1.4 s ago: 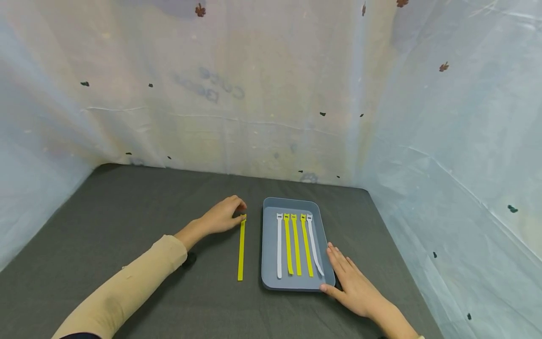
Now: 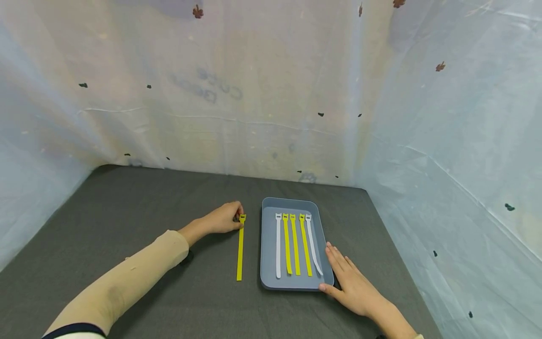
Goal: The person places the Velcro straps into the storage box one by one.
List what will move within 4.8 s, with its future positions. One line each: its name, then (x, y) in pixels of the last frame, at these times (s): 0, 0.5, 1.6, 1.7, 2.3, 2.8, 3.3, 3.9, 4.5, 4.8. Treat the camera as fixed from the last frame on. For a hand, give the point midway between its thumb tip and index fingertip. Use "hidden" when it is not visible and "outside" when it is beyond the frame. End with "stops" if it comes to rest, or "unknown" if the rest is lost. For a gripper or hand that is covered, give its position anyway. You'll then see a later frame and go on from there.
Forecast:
yellow Velcro strap: (240, 248) (240, 248) (241, 246) (242, 245) (242, 239) (245, 226) (258, 226) (270, 236) (269, 246) (269, 247)
left hand: (239, 223) (240, 225) (241, 222) (241, 220) (239, 211) (240, 201) (252, 199) (268, 210) (272, 219) (272, 219)

